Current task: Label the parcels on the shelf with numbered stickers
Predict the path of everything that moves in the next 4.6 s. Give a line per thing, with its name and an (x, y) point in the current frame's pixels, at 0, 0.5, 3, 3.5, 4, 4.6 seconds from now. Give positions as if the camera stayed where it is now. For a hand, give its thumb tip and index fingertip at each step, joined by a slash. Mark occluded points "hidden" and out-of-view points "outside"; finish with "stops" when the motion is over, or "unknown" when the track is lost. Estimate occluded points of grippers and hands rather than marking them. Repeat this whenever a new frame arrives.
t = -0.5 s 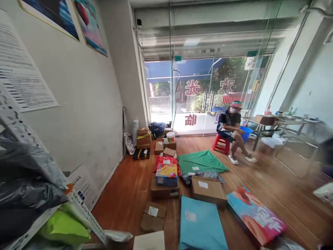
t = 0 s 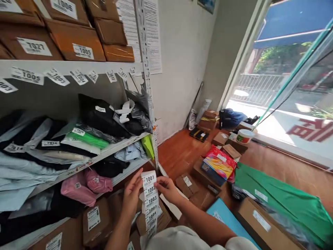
long strip of numbered stickers: (150, 203) (140, 182) (131, 166) (83, 177) (81, 151) (66, 122)
right hand: (154, 183)/(153, 184) (138, 170)/(137, 169) (127, 151)/(130, 149) (96, 183)/(99, 180) (86, 139)/(87, 140) (79, 120)/(74, 116)

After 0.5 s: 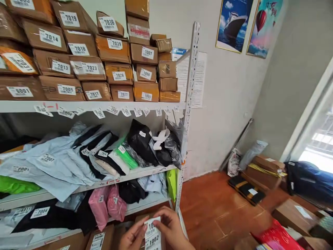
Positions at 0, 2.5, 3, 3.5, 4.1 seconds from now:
long strip of numbered stickers: (152, 235) (149, 208) (107, 195) (116, 167) (117, 138)
right hand: (155, 220)/(154, 217) (152, 194)/(154, 190) (113, 211)/(116, 210) (123, 158)/(123, 159) (125, 141)/(123, 136)

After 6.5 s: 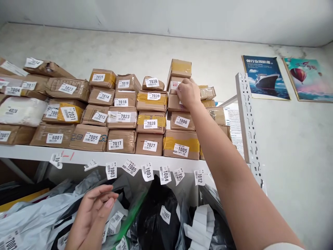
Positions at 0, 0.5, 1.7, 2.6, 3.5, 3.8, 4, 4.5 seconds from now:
white sticker numbered 1008: (175, 85) (178, 86) (183, 87) stops
white sticker numbered 1009: (91, 165) (91, 165) (91, 166) (90, 169) (143, 185) (163, 182) (173, 173) (173, 132)
right hand: (176, 86)/(178, 89) (172, 97)/(177, 87) unknown

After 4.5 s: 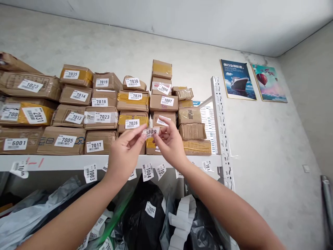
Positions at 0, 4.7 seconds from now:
white sticker numbered 1009: (151, 132) (155, 67)
left hand: (147, 136)/(145, 126) outside
right hand: (154, 135)/(157, 124) (140, 232)/(134, 218)

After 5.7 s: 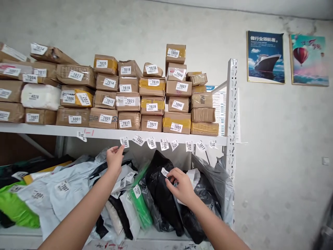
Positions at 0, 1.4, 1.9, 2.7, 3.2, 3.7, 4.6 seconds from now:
white sticker numbered 1010: (82, 135) (81, 136) (81, 137) (144, 171) (206, 133) (208, 129) (205, 129)
left hand: (125, 144)/(119, 147) (85, 140)/(80, 138) (80, 141)/(78, 139) (152, 167)/(147, 169) (206, 132)/(201, 137) (203, 128)/(201, 130) (197, 145)/(200, 144)

